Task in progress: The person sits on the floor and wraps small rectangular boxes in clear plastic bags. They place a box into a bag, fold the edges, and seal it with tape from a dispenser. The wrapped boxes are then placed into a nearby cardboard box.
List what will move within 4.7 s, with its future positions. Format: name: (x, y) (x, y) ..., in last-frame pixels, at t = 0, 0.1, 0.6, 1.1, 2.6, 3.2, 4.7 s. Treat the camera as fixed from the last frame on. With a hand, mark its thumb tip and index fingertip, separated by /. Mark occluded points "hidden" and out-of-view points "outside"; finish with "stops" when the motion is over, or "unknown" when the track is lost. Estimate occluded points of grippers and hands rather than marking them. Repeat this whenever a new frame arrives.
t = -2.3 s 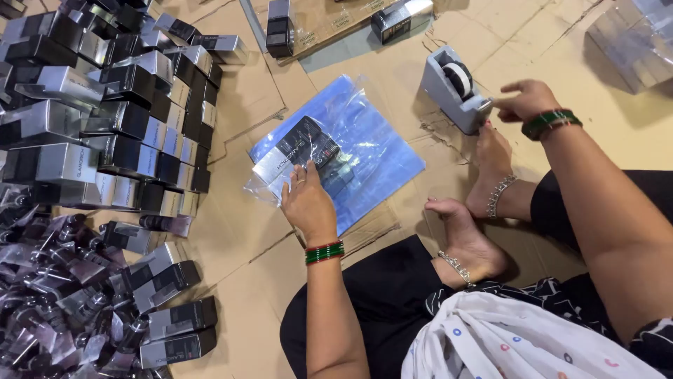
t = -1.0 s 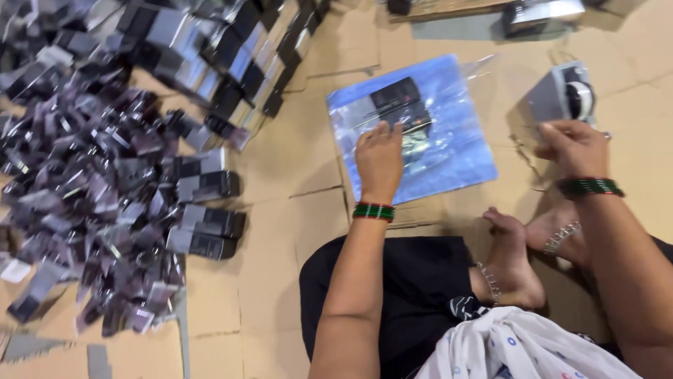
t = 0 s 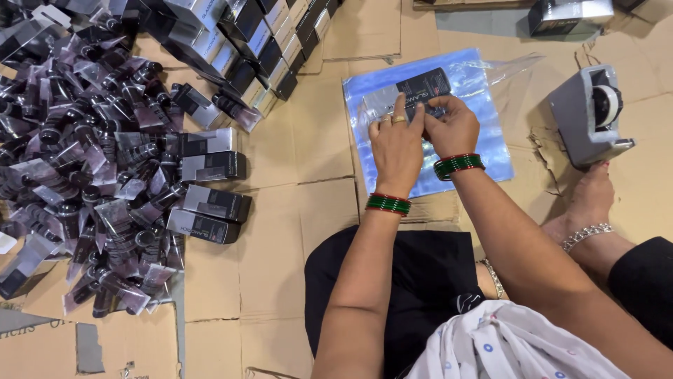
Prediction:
bundle of black and silver boxes in a clear plastic bag: (411, 105) (410, 107) (414, 105) (398, 113) (450, 124) (450, 127) (452, 133)
strip of clear tape: (428, 108) (426, 110) (432, 123) hidden hidden hidden hidden
left hand: (412, 130)/(416, 104) (411, 130)/(415, 104) (412, 131)/(415, 101) (395, 138)/(391, 102) (410, 152)/(391, 110) (416, 134)/(392, 103) (420, 123)/(420, 113)
right hand: (423, 114)/(431, 104) (423, 116)/(432, 107) (427, 127)/(450, 124) (418, 153)/(427, 158) (473, 159)/(489, 130) (483, 141)/(494, 114) (474, 168)/(504, 120)

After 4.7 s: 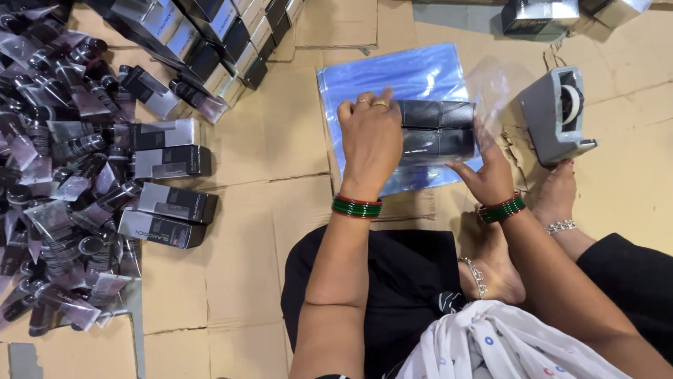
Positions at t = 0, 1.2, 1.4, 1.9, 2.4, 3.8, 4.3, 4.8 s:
bundle of black and silver boxes in a clear plastic bag: (429, 131) (412, 133) (411, 132) (416, 131) stops
left hand: (399, 119)/(398, 110) (381, 177)/(352, 120) (389, 161)/(356, 104) (391, 156)/(374, 114) (393, 157)/(379, 108) (395, 158)/(387, 108) (395, 159)/(391, 111) (392, 158)/(407, 123)
right hand: (449, 165)/(478, 117) (428, 178)/(420, 126) (427, 179)/(416, 127) (428, 185)/(414, 133) (426, 187)/(422, 124) (436, 101)/(411, 124) (444, 90)/(409, 108) (449, 82)/(422, 88)

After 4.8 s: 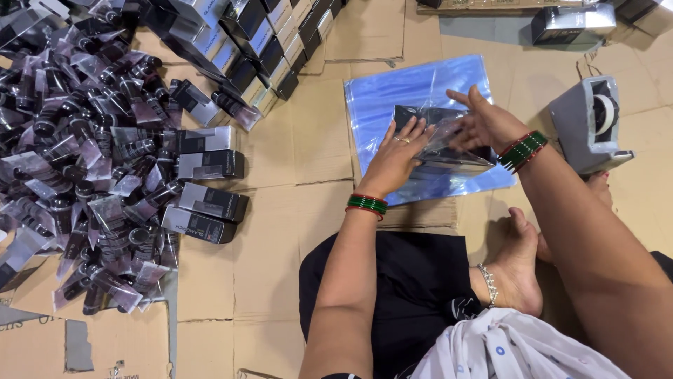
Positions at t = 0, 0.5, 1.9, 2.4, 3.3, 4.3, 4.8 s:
left hand: (417, 162)/(434, 127) (420, 161)/(436, 128) (425, 168)/(438, 132) (432, 164)/(440, 136) (424, 176)/(431, 125) stops
right hand: (477, 88)/(450, 95) (461, 86)/(438, 66) (457, 166)/(458, 149) (465, 160)/(466, 149) (459, 186)/(474, 148) (455, 183)/(465, 139) (442, 186)/(446, 141)

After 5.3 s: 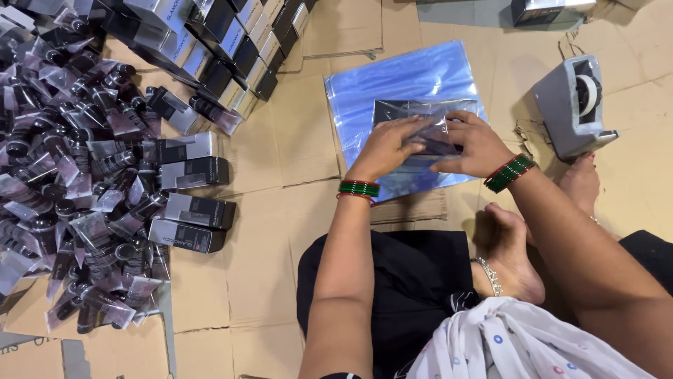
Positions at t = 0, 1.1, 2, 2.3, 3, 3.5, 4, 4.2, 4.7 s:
left hand: (423, 149)/(430, 118) (418, 125)/(424, 118) (410, 138)/(386, 80) (412, 135)/(400, 106) (429, 136)/(410, 85) (427, 134)/(411, 104) (411, 125)/(418, 111) (417, 126)/(419, 112) (414, 125)/(421, 117)
right hand: (436, 172)/(432, 138) (450, 137)/(446, 130) (444, 129)/(468, 77) (446, 128)/(468, 59) (448, 110)/(431, 86) (439, 118)/(437, 112) (452, 145)/(438, 121) (438, 143)/(435, 104) (432, 127)/(429, 123)

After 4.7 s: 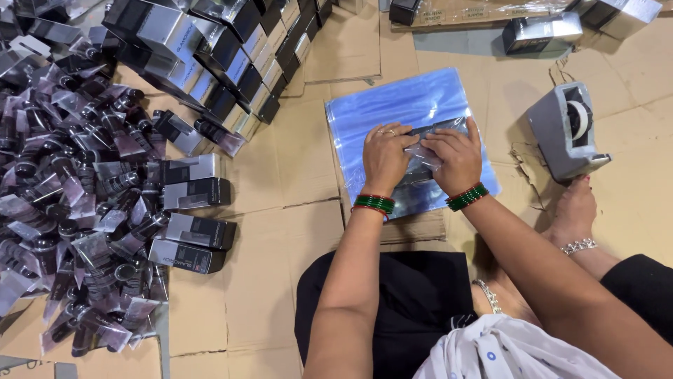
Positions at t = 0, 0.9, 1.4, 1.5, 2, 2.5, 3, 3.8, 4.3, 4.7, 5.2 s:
bundle of black and silver boxes in a clear plastic bag: (423, 155) (419, 147) (420, 141) (421, 140) (422, 139) (423, 140) (423, 140) (421, 139) (419, 139) (420, 145) (421, 138)
left hand: (411, 146)/(418, 138) (423, 174)/(418, 143) (419, 165)/(420, 145) (420, 164)/(420, 144) (422, 164)/(421, 146) (423, 164)/(421, 146) (425, 166)/(422, 146) (419, 161)/(424, 149) (418, 161)/(424, 154) (419, 173)/(424, 162) (420, 164)/(427, 155)
right hand: (429, 147)/(425, 144) (425, 143)/(424, 138) (426, 168)/(428, 161) (427, 167)/(429, 162) (441, 170)/(446, 161) (429, 170)/(438, 168) (431, 167)/(437, 163) (430, 178)/(439, 161) (434, 158)/(428, 154) (432, 161)/(432, 162) (571, 129)/(587, 116)

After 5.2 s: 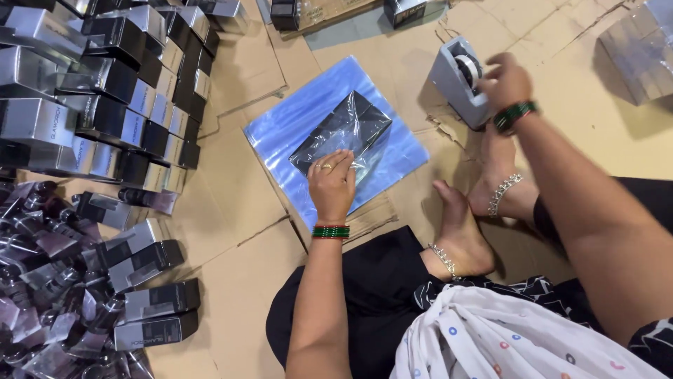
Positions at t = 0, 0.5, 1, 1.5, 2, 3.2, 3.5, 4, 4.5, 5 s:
strip of clear tape: hidden hidden (478, 94) (500, 99) (501, 107) (504, 105) (511, 109) (354, 148) (357, 151) (359, 155)
right hand: (480, 82)/(490, 65) (479, 93)/(495, 85) (482, 100)/(492, 93) (511, 89)/(513, 89) (517, 110)/(508, 111) (510, 110)/(515, 108) (511, 110)/(519, 111) (363, 147)/(364, 151) (365, 148)/(370, 154) (367, 154)/(369, 158)

